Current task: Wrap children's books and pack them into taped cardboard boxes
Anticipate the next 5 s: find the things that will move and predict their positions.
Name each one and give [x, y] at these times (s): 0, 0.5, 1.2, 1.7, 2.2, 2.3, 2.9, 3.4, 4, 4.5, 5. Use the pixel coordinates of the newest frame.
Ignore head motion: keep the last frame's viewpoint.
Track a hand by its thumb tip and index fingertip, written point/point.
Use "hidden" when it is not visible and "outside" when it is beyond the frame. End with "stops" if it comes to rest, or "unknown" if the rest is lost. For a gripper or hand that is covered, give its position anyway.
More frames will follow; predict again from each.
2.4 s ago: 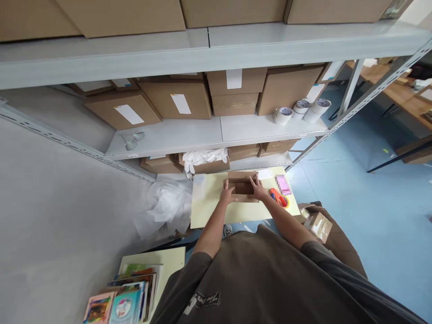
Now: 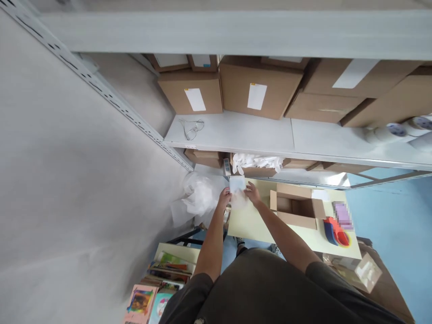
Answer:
small cardboard box: [295, 208] [295, 208] [291, 202] [292, 200] [288, 198] [289, 199] [288, 202] [283, 198] [287, 204] [291, 206] [297, 212]
blue and orange tape dispenser: [335, 232] [335, 232] [335, 232] [335, 232] [335, 232] [335, 232] [335, 232] [335, 232] [329, 224] [333, 216] [313, 214]
book wrapped in white foam: [238, 191] [286, 192] [286, 200] [286, 200] [286, 200] [286, 200] hidden hidden hidden hidden hidden
left hand: [235, 193]/[233, 188] [293, 200]/[285, 196] [276, 207]/[274, 202] [287, 221]/[280, 200] [283, 217]/[279, 201] [282, 211]/[278, 199] [281, 190]/[277, 186] [276, 194]/[267, 186] [283, 200]/[272, 190] [283, 200]/[273, 191] unknown
right hand: [244, 190]/[245, 182] [305, 195]/[298, 189] [314, 192]/[310, 184] [332, 210]/[331, 203] unknown

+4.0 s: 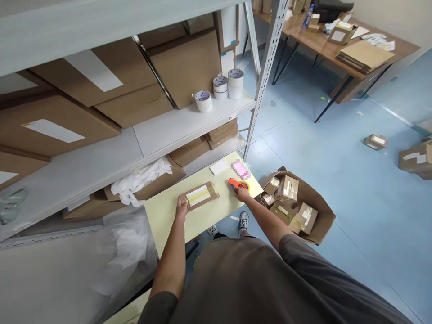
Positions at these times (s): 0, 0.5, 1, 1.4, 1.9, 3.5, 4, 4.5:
small cardboard box: [198, 196] [202, 196] [199, 200] [196, 205] [197, 204] hidden [198, 203] [198, 203]
blue and orange tape dispenser: [238, 186] [228, 183] [201, 197] [207, 196] [209, 196] [198, 198] stops
right hand: [236, 194]/[236, 190] [227, 187]/[228, 187] [201, 203]/[206, 199] [209, 203]/[211, 197] [209, 201]/[212, 197] [192, 203]/[202, 196] stops

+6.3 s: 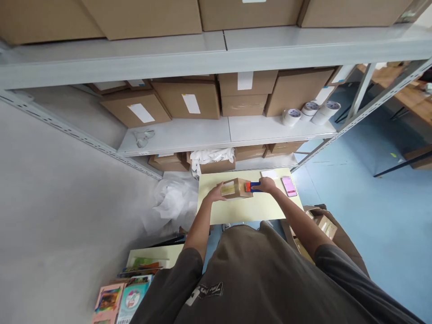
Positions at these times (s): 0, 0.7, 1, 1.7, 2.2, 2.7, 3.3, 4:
small cardboard box: hidden [225, 191] [252, 186] [251, 190] [250, 189] [229, 190] [236, 191] [238, 188]
blue and orange tape dispenser: [254, 186] [250, 192] [266, 184] [262, 187] [278, 188] [232, 186] [239, 189] [260, 188]
right hand: [251, 188]/[259, 187] [247, 192]/[255, 192] [264, 185]/[272, 186] [258, 189]/[267, 188] [276, 189]/[284, 190] [228, 187]/[237, 186] [235, 190]/[242, 186] [257, 186]/[265, 188]

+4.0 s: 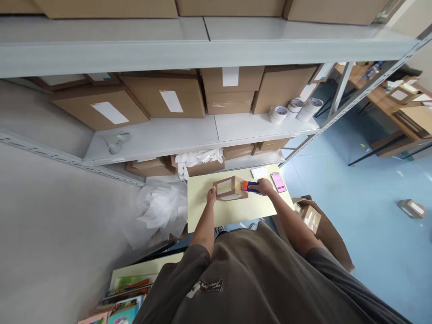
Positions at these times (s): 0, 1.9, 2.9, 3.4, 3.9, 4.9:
blue and orange tape dispenser: [252, 187] [260, 193] stops
white shipping label: hidden hidden hidden hidden [256, 169] [266, 171]
folded strip of white labels: [259, 172] [259, 172] [259, 172] [259, 172] [259, 172] [278, 168]
left hand: [215, 185]/[216, 188] [220, 181]/[219, 181] [237, 178]/[233, 170] [253, 171]/[251, 166] [252, 173]/[250, 171] [270, 169]/[268, 168]

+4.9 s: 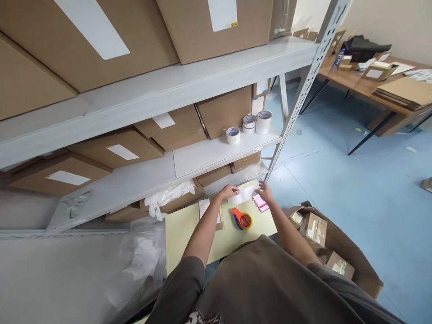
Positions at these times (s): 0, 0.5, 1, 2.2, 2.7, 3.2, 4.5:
white shipping label: [236, 197] [235, 199] [231, 195] [208, 204] [210, 205] [211, 205] [212, 226]
folded strip of white labels: [250, 191] [247, 194] hidden [236, 196] stops
left hand: [241, 194]/[240, 193] [240, 195]/[239, 195] [235, 190]/[235, 190] [217, 213]/[214, 211] [219, 213]/[216, 212] [220, 214]/[218, 213] [219, 226]/[218, 222]
right hand: [254, 189]/[256, 183] [243, 194]/[244, 195] unknown

